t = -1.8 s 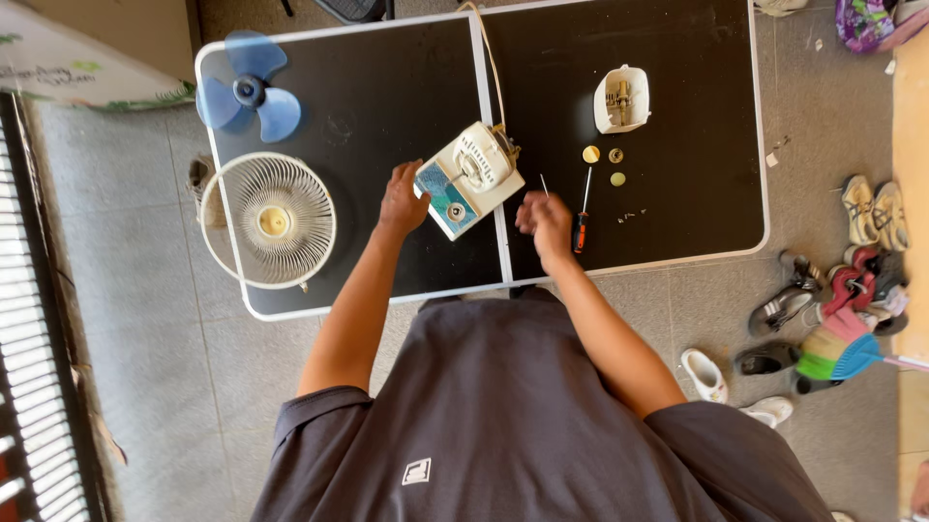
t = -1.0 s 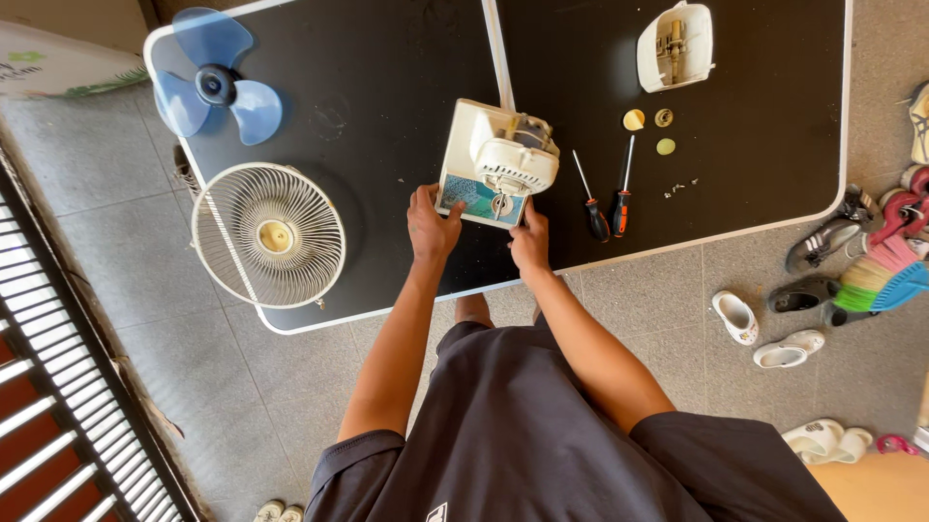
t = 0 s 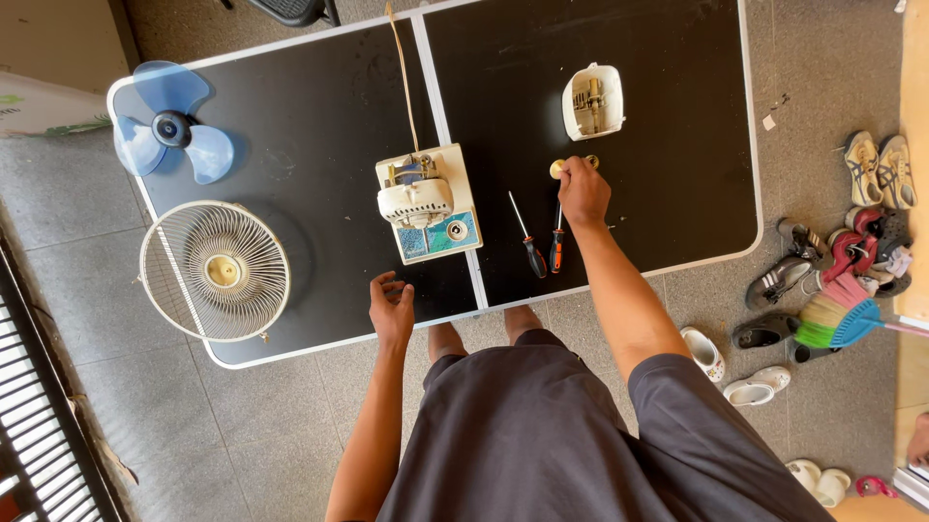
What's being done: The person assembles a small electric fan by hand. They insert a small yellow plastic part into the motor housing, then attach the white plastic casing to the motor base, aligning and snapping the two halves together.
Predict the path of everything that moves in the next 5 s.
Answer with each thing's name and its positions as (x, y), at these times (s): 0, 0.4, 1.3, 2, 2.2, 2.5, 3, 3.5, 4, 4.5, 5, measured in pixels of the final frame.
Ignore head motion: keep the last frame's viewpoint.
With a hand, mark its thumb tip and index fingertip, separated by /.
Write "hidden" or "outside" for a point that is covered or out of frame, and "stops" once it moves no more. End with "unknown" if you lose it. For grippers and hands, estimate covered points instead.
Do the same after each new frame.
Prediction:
small yellow plastic knob: (559, 168) (537, 161) (561, 237) (565, 232) (565, 235) (557, 238) (544, 234) (535, 253) (498, 306) (436, 265) (442, 286)
left hand: (409, 287)/(392, 275) (486, 296)/(487, 272) (590, 384)/(622, 365) (586, 372)/(596, 346) (584, 377)/(595, 352) (577, 373)/(584, 350) (569, 350)/(555, 318) (548, 350)/(555, 322) (489, 326)/(494, 320) (434, 273)/(428, 272) (438, 289)/(433, 288)
right hand: (560, 171)/(566, 168) (550, 181)/(543, 178) (560, 279)/(558, 240) (569, 291)/(569, 279) (561, 281)/(560, 259) (560, 283)/(552, 259) (558, 293)/(539, 269) (539, 302)/(538, 274) (500, 319)/(488, 300) (489, 268)/(472, 259) (478, 254)/(458, 255)

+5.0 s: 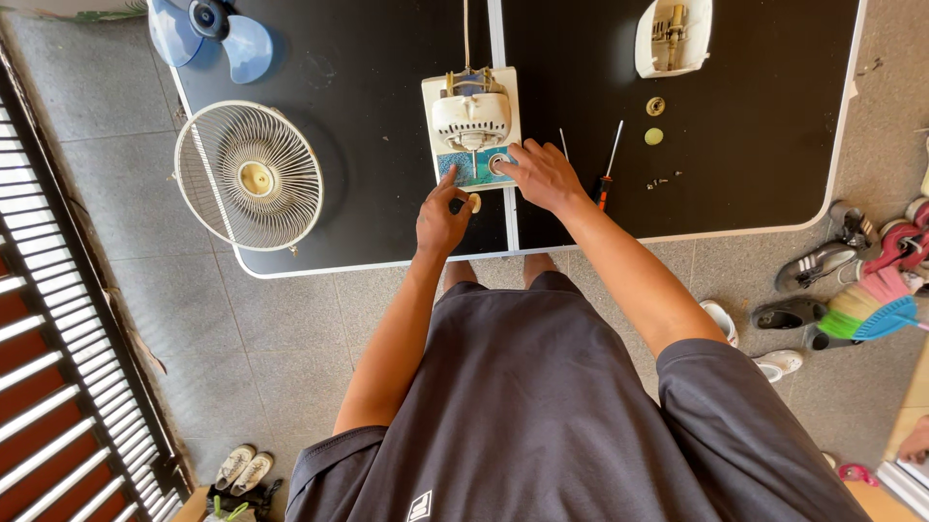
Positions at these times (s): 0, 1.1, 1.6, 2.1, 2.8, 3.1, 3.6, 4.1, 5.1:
small yellow plastic knob: (473, 202) (483, 178) (481, 182) (489, 190) (490, 202) (493, 198) (504, 171) (502, 172) (496, 172)
left hand: (472, 200)/(466, 199) (473, 182)/(480, 180) (471, 187)/(478, 179) (484, 201)/(483, 191) (492, 216)/(487, 208) (492, 201)/(483, 198) (502, 169)/(493, 170) (506, 174)/(498, 177) (497, 171)/(490, 183)
right hand: (521, 170)/(499, 168) (514, 175)/(511, 171) (519, 187)/(515, 183) (495, 201)/(496, 185) (501, 206)/(496, 196) (507, 204)/(499, 202) (541, 212)/(534, 208) (550, 212)/(542, 208) (552, 213)/(544, 209)

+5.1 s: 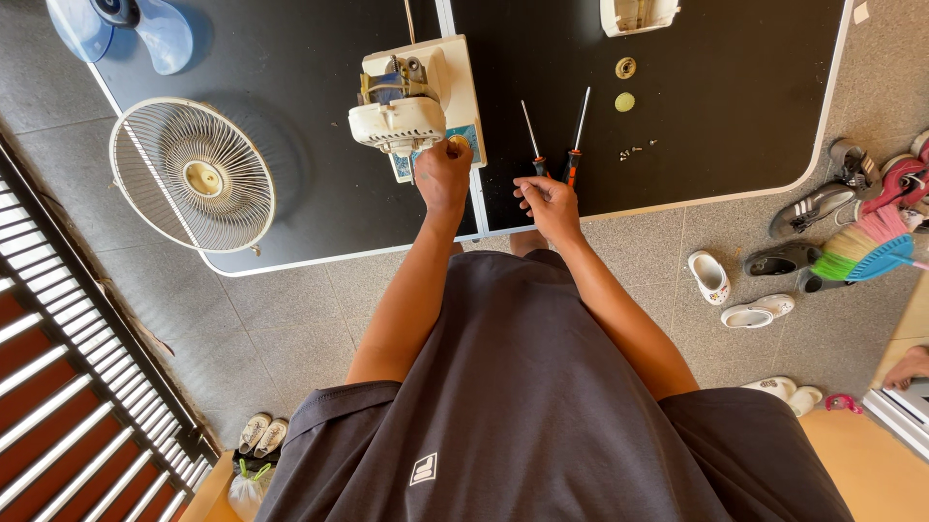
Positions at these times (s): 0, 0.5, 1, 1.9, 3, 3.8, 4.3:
white fan base with motor: (415, 107) (415, 107) (422, 108) (425, 108) (433, 105) stops
small yellow plastic knob: (459, 145) (466, 140) (470, 138) (478, 138) (486, 132) (481, 137) (486, 140)
left hand: (460, 144)/(454, 158) (478, 151)/(453, 140) (439, 198)/(419, 143) (437, 202)/(424, 142) (433, 204)/(430, 142) (431, 158)/(397, 128) (434, 163)/(402, 138)
right hand: (524, 184)/(515, 180) (516, 177)/(509, 172) (470, 151)/(455, 139) (459, 134)/(456, 125) (471, 143)/(468, 140) (481, 137)/(472, 142) (490, 128)/(497, 112)

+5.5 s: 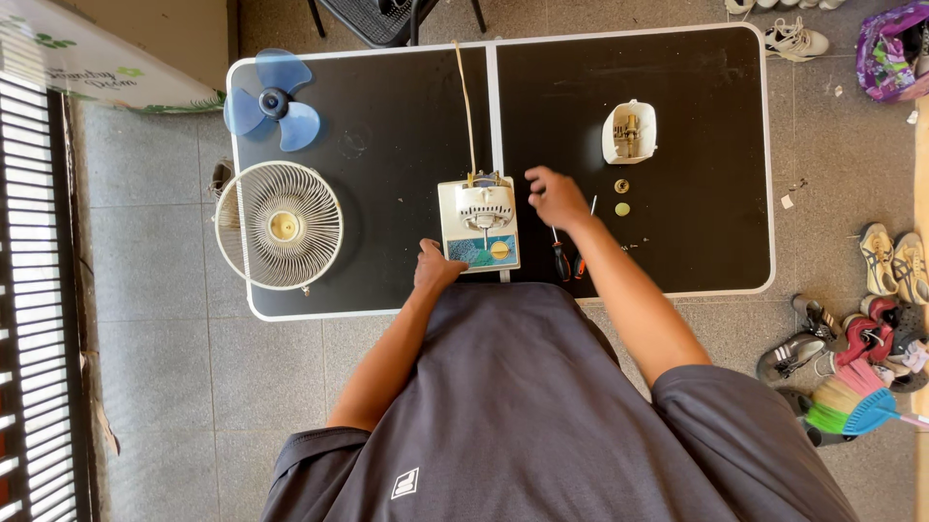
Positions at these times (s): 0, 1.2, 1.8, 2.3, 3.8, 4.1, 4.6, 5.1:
white fan base with motor: (480, 222) (458, 203) (470, 188) (473, 194) (459, 204) stops
left hand: (465, 266)/(430, 244) (437, 212)/(402, 198) (459, 185)/(442, 134) (452, 168)/(448, 139) (447, 212)/(444, 200) (452, 210)/(449, 207) (439, 200)/(456, 221) (449, 191)/(456, 213)
right hand: (532, 198)/(529, 177) (498, 216)/(508, 195) (467, 230)/(473, 235) (479, 250)/(476, 246) (472, 195)/(464, 172) stops

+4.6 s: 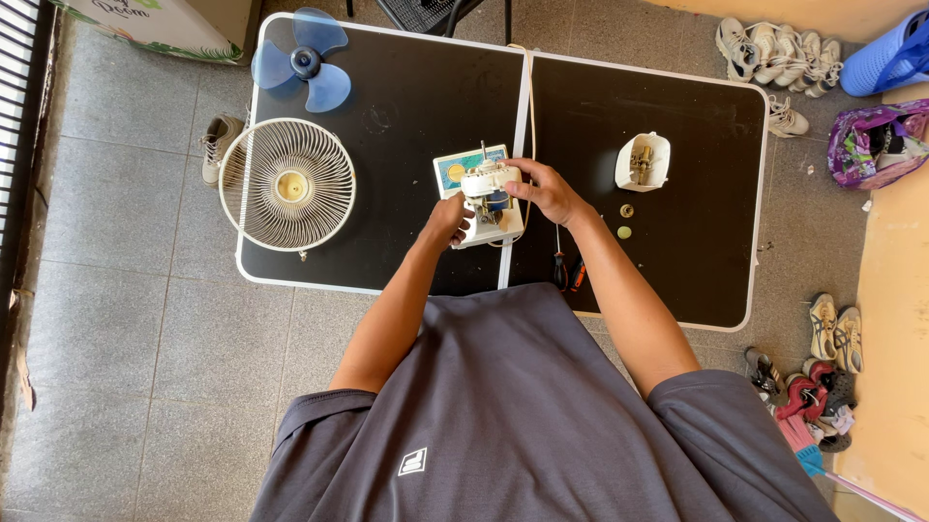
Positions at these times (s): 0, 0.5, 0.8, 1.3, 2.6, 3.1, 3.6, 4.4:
left hand: (460, 192)/(471, 217) (472, 185)/(476, 207) (471, 196)/(479, 210) (471, 203)/(472, 200) (464, 209)/(462, 196) (471, 199)/(464, 201) (462, 193)/(465, 209) (468, 210)/(461, 197)
right hand: (508, 187)/(500, 166) (504, 182)/(498, 168) (505, 185)/(498, 170) (505, 185)/(498, 171) (493, 162)/(502, 175) (486, 122)/(486, 155) stops

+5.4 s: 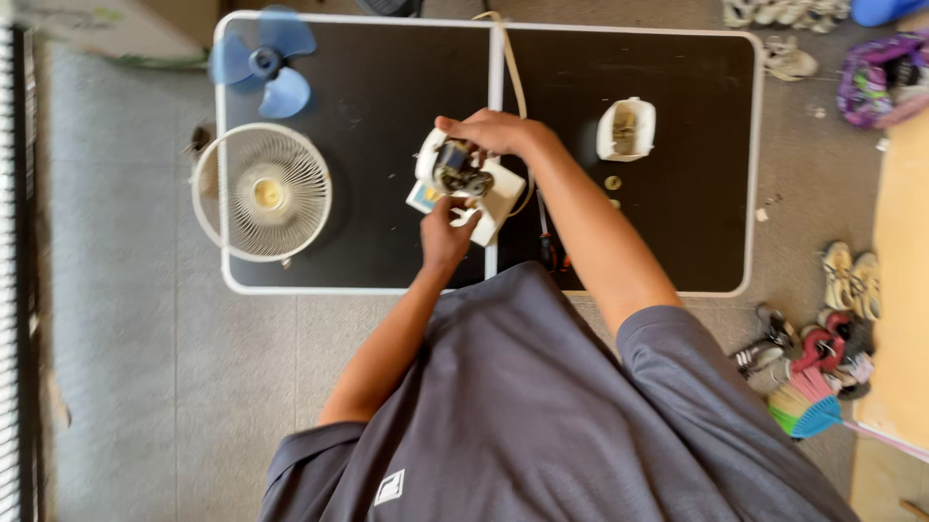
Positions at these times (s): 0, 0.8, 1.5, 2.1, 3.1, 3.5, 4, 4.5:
white fan base with motor: (463, 183) (476, 181) (470, 173) (467, 164) stops
white plastic motor casing: (626, 129) (626, 129) (626, 129) (626, 129) (608, 143) (627, 86) (561, 50) (542, 77)
left hand: (481, 212)/(465, 202) (509, 242)/(479, 198) (501, 224)/(475, 187) (494, 228)/(474, 196) (630, 144)/(609, 110) (685, 106)/(665, 17) (603, 106)/outside (562, 152)/(600, 5)
right hand: (443, 125)/(457, 153) (514, 193)/(510, 170) (524, 198)/(514, 180) (615, 151)/(608, 138) (653, 116)/(655, 106) (681, 78)/(703, 64) (657, 72)/(643, 37) (590, 108)/(588, 94)

